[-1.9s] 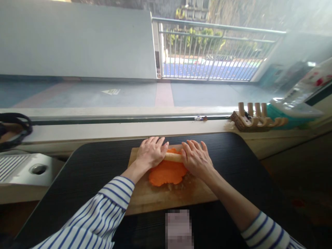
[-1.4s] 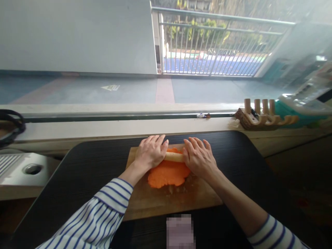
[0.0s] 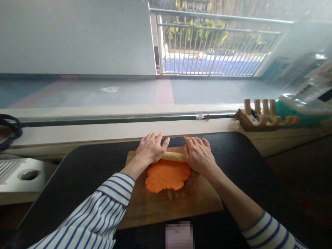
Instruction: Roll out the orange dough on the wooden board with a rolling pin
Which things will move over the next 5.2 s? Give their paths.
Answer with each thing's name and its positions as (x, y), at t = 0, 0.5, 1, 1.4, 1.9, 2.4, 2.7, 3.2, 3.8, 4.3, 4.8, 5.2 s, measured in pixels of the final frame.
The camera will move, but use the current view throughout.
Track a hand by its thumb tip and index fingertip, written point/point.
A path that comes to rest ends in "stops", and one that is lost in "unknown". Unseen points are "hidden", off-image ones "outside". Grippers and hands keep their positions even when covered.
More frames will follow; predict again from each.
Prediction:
wooden rolling pin: (174, 157) (172, 155) (172, 156) (172, 152) (173, 149) (172, 158) (172, 156) (173, 153) (173, 149) (173, 155) (170, 165) (163, 169)
left hand: (168, 139)/(162, 133) (168, 139)/(162, 133) (164, 146)/(162, 138) (165, 139)/(163, 133) (167, 135)/(165, 131) (164, 150)/(161, 142) (164, 146)/(163, 138) (165, 141)/(164, 133) (166, 136)/(165, 131) (165, 147)/(163, 139) (163, 171)/(162, 162) (152, 178)/(149, 164)
right hand: (187, 145)/(184, 138) (183, 149)/(181, 140) (181, 153)/(180, 142) (182, 146)/(181, 138) (184, 140)/(182, 135) (181, 158)/(181, 147) (181, 153)/(182, 142) (182, 145)/(181, 138) (183, 139)/(181, 135) (181, 152)/(181, 143) (182, 170)/(177, 161) (181, 170)/(177, 163)

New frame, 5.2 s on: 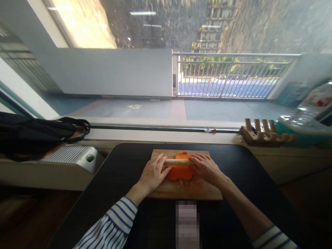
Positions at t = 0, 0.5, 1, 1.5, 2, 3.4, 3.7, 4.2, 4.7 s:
wooden rolling pin: (177, 163) (180, 154) (185, 162) (177, 167) (175, 163) (177, 166) (179, 170) (177, 165) (176, 163)
orange dough: (180, 169) (180, 168) (182, 172) (183, 175) stops
left hand: (169, 167)/(167, 158) (167, 164)/(165, 159) (166, 161)/(164, 157) (170, 159)/(166, 153) (168, 151)/(165, 146) (170, 159)/(168, 153) (171, 166)/(169, 157) (169, 156)/(166, 149) (169, 157)/(168, 150)
right hand: (191, 165)/(188, 160) (190, 160)/(187, 157) (195, 169)/(194, 171) (184, 169)/(180, 163) (180, 159)/(179, 150) (183, 166)/(182, 157) (184, 174)/(183, 160) (180, 162)/(181, 153) (179, 160)/(180, 151)

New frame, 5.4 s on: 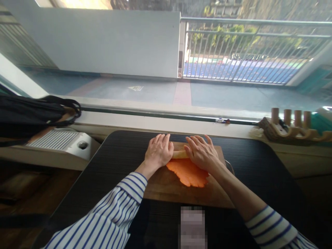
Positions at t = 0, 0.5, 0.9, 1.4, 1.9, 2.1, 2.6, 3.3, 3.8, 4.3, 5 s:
wooden rolling pin: (179, 154) (181, 155) (181, 152) (181, 151) (181, 148) (182, 149) (184, 162) (184, 156) (184, 155) (184, 152) (183, 150)
left hand: (171, 143)/(170, 135) (174, 146)/(173, 138) (174, 141)/(173, 133) (174, 140)/(173, 132) (174, 144)/(170, 146) (174, 142)/(169, 146) (177, 153)/(171, 157) (177, 145)/(172, 138) (176, 140)/(172, 137) (176, 138)/(171, 138) (174, 134)/(170, 139)
right hand: (187, 147)/(186, 138) (187, 148)/(185, 140) (187, 144)/(185, 137) (187, 142)/(186, 138) (189, 139)/(189, 139) (190, 138)/(190, 141) (195, 151)/(193, 152) (194, 143)/(192, 138) (194, 140)/(193, 136) (195, 137)/(194, 135) (195, 133)/(195, 134)

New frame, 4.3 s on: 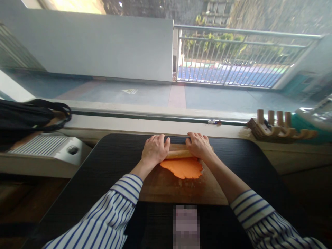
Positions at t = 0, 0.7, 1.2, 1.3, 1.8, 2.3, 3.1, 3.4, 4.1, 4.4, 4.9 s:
wooden rolling pin: (177, 154) (177, 151) (178, 155) (179, 157) (180, 167) (181, 175) (187, 176) (187, 173) (186, 165) (187, 169) (186, 168)
left hand: (169, 139)/(165, 140) (168, 136)/(164, 141) (169, 142)/(166, 147) (170, 145)/(167, 148) (172, 167)/(167, 153) (170, 181)/(169, 173) (183, 177)/(176, 163) (183, 172)/(175, 156) (181, 158)/(171, 144) (183, 167)/(173, 152) (182, 163)/(173, 147)
right hand: (188, 139)/(187, 136) (188, 134)/(188, 135) (190, 141)/(189, 142) (189, 143)/(188, 142) (190, 162)/(190, 152) (193, 180)/(191, 171) (199, 175)/(197, 161) (196, 166)/(195, 155) (193, 152)/(194, 144) (196, 160)/(196, 150) (195, 157)/(196, 147)

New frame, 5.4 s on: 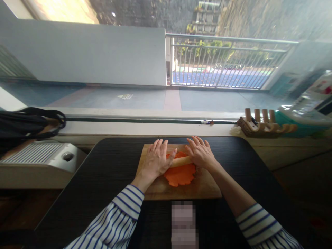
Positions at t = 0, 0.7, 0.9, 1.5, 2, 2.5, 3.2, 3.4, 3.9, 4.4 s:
wooden rolling pin: (179, 161) (180, 161) (180, 163) (178, 158) (175, 156) (174, 154) (182, 165) (180, 167) (177, 167) (177, 149)
left hand: (175, 152)/(166, 142) (175, 152)/(167, 143) (176, 154)/(167, 145) (172, 147)/(166, 139) (170, 143)/(166, 137) (167, 140)/(164, 138) (177, 169)/(174, 158) (172, 176)/(169, 169) (166, 173)/(165, 167) (155, 164)/(152, 160)
right hand: (187, 147)/(187, 139) (188, 146)/(187, 139) (189, 148)/(188, 141) (183, 140)/(183, 134) (179, 135)/(180, 132) (179, 132)/(180, 131) (192, 151)/(190, 149) (193, 157)/(191, 153) (190, 171)/(189, 164) (186, 156)/(186, 155)

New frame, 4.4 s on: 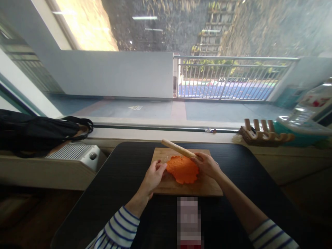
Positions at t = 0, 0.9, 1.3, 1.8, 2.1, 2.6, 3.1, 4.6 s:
wooden rolling pin: (184, 151) (184, 160) (185, 164) (183, 160) (183, 159) (183, 157) (182, 156) (181, 154)
left hand: (165, 162)/(163, 160) (159, 152)/(161, 146) (177, 159)/(172, 151) (176, 154)/(171, 147) (175, 151)/(171, 145) (174, 148)/(170, 143) (173, 145)/(169, 142) (172, 144)/(170, 144)
right hand: (192, 157)/(192, 158) (195, 166)/(196, 166) (190, 166)/(189, 158) (188, 154)/(189, 148) (187, 151)/(188, 146) (186, 147)/(186, 144) (187, 144)/(186, 142) (187, 142)/(186, 142)

